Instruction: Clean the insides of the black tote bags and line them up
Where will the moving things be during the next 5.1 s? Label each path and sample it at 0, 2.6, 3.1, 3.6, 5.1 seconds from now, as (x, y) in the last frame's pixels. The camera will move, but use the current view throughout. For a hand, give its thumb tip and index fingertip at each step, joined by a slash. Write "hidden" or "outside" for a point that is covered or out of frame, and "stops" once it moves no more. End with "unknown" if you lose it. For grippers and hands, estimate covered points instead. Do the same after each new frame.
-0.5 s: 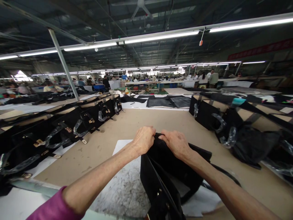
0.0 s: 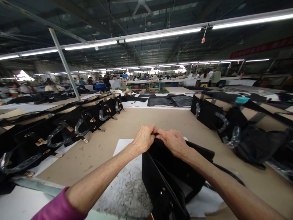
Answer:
black tote bag: (173, 174) (173, 183) (173, 183) (175, 180) (179, 181)
left hand: (151, 137)/(154, 136) (128, 164)/(132, 162) (129, 164)/(134, 161) (135, 161)/(135, 160) (155, 146)/(156, 144)
right hand: (158, 136)/(159, 137) (182, 149)/(186, 153) unknown

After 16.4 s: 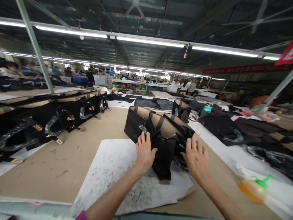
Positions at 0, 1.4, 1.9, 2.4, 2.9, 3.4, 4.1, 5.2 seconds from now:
black tote bag: (163, 144) (158, 143) (150, 174) (135, 176) (133, 183) (132, 182) (130, 181) (129, 178)
black tote bag: (182, 136) (188, 145) stops
left hand: (153, 148)/(148, 133) (152, 164)/(150, 158) outside/(148, 219) outside/(93, 214) (140, 154)/(148, 148) (137, 154)/(136, 154) (131, 144)/(128, 147) (130, 143)/(128, 143)
right hand: (186, 150)/(189, 140) (178, 151)/(182, 144) (172, 160)/(176, 162) (156, 170)/(158, 166) (158, 168)/(156, 165) (160, 169)/(157, 167) (154, 163)/(160, 147) (156, 148)/(155, 150)

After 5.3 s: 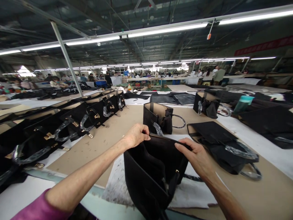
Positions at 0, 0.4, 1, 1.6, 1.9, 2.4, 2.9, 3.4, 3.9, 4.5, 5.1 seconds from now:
black tote bag: (153, 172) (153, 170) (152, 170) (151, 169) (152, 172) (156, 175) (177, 184) (179, 186) (179, 186) (180, 183) (187, 175)
left hand: (149, 138)/(147, 138) (148, 136)/(147, 136) (148, 136)/(148, 137) (139, 143)/(141, 131) (139, 140)/(143, 136) (140, 150)/(145, 135) (163, 146)/(165, 138) (171, 147)/(172, 147) (168, 142)/(167, 142) (163, 139)/(167, 139) (162, 198)/(155, 160)
right hand: (178, 144)/(177, 147) (173, 141)/(173, 143) (165, 137)/(166, 142) (161, 138)/(164, 142) (162, 139)/(164, 142) (165, 140)/(169, 144) (189, 152)/(192, 156) (190, 151)/(193, 156) (181, 146)/(185, 147) (172, 139)/(175, 142) (180, 135)/(183, 140)

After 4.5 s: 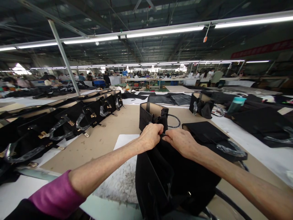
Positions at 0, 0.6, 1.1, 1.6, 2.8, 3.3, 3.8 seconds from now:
black tote bag: (170, 178) (178, 171) (161, 169) (151, 167) (151, 166) (151, 164) (150, 162)
left hand: (156, 137)/(160, 137) (150, 191)/(145, 155) (127, 173)/(133, 154) (122, 166)/(128, 158) (127, 163)/(132, 142) (135, 146)/(136, 146) (133, 142)/(133, 149)
right hand: (165, 137)/(168, 140) (172, 133)/(176, 138) (177, 141)/(182, 149) (167, 145)/(156, 139) (149, 132)/(146, 129) stops

